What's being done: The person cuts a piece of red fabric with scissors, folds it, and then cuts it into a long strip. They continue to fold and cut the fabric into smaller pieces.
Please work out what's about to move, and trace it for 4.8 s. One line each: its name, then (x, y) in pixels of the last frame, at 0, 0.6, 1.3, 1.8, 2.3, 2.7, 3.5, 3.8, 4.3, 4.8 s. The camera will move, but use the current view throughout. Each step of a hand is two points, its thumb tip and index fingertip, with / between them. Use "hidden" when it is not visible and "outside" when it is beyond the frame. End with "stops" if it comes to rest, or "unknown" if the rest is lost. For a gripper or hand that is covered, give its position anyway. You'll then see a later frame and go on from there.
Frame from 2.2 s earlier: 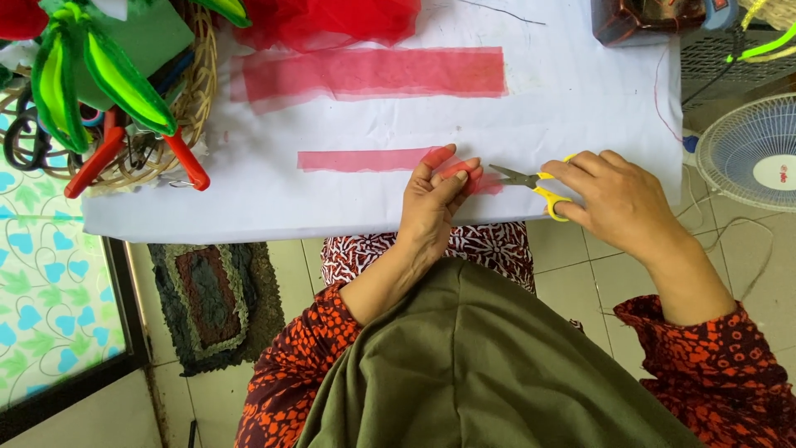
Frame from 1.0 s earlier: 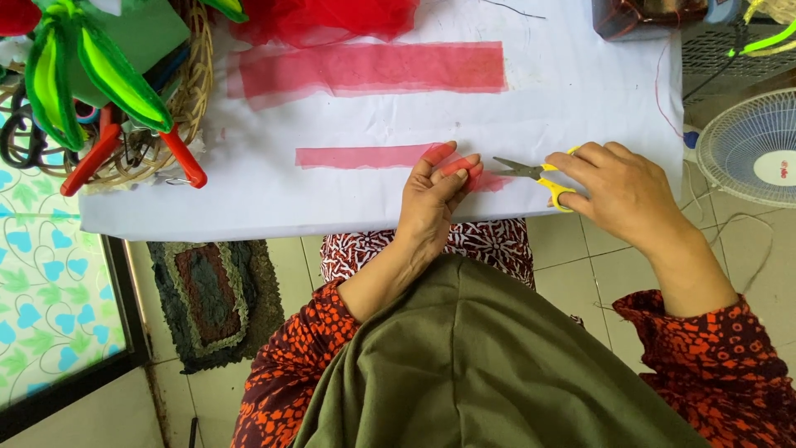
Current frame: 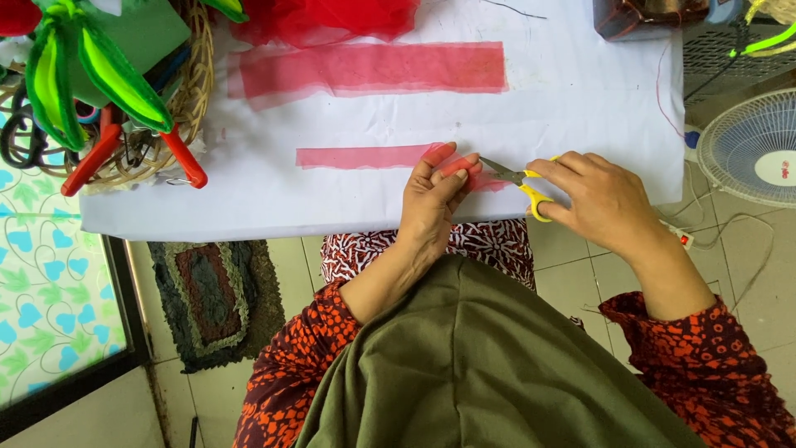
yellow-handled scissors: (522, 182) (517, 181) (507, 181) (515, 187) (515, 187) (508, 184) (509, 183) (508, 184) (518, 178) (525, 201)
narrow red sheer fabric strip: (404, 156) (403, 156) (402, 156) (402, 156) (403, 157) (403, 155) (406, 151) (408, 150) (411, 151) (415, 120)
left hand: (465, 173)/(453, 150) (467, 176)/(454, 149) (472, 177)/(451, 144) (474, 175)/(453, 148) (478, 180)/(456, 151) (482, 181)/(460, 150) (479, 175)/(451, 141) (451, 163)/(443, 139) (451, 167)/(436, 133) (453, 153)/(437, 103)
right hand: (541, 208)/(532, 171) (536, 208)/(530, 169) (519, 209)/(518, 170) (527, 214)/(527, 177) (527, 216)/(528, 184) (521, 211)/(519, 179) (523, 208)/(518, 174) (526, 208)/(518, 175) (532, 206)/(523, 168) (531, 232)/(511, 203)

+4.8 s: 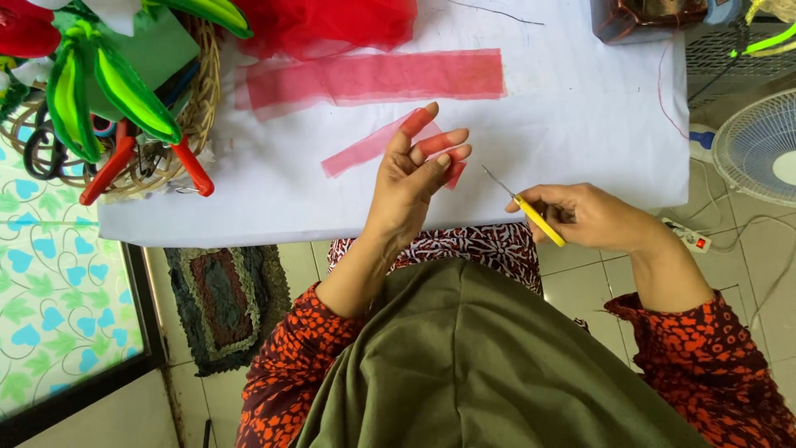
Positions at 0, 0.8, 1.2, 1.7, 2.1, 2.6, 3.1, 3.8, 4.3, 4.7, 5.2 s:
yellow-handled scissors: (522, 204) (509, 176) (504, 180) (512, 196) (508, 191) (508, 182) (506, 174) (511, 170) (504, 188) (502, 209) (491, 215)
narrow red sheer fabric strip: (410, 127) (426, 69) (447, 68) (469, 77) (474, 89) (475, 94) (476, 119) (483, 136) (480, 149) (472, 157) (453, 155)
left hand: (448, 158)/(432, 109) (441, 104)/(447, 28) (460, 115)/(478, 26) (481, 114)/(498, 28) (483, 117)/(500, 36) (482, 123)/(496, 41) (481, 141)/(496, 66) (486, 162)/(496, 88) (472, 153)/(486, 110) (436, 136)/(466, 104) (444, 142)/(437, 104)
right hand: (529, 235)/(509, 206) (510, 206)/(485, 182) (515, 215)/(482, 185) (537, 235)/(489, 195) (529, 229)/(479, 194) (541, 220)/(474, 190) (545, 211)/(472, 190) (541, 206)/(481, 190) (524, 224)/(486, 203) (527, 244)/(487, 221) (514, 250)/(481, 225)

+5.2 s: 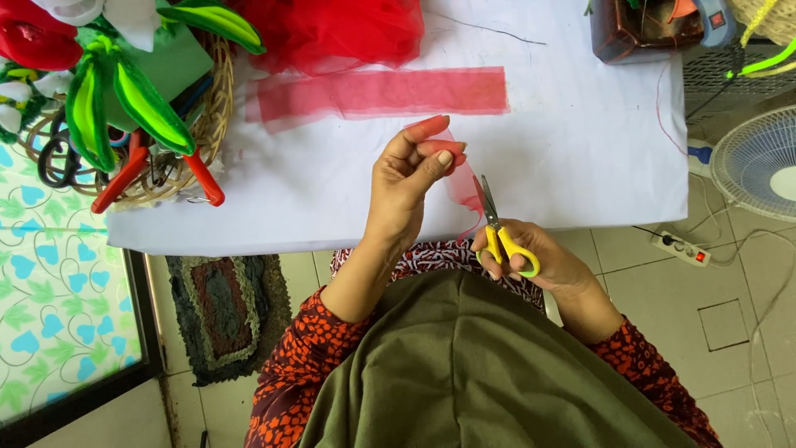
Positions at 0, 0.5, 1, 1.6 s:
left hand: (449, 155)/(442, 119) (444, 148)/(447, 130) (429, 148)/(431, 120) (437, 176)/(434, 156)
right hand: (516, 261)/(484, 236) (515, 267)/(481, 242) (513, 263)/(474, 242) (516, 264)/(480, 257)

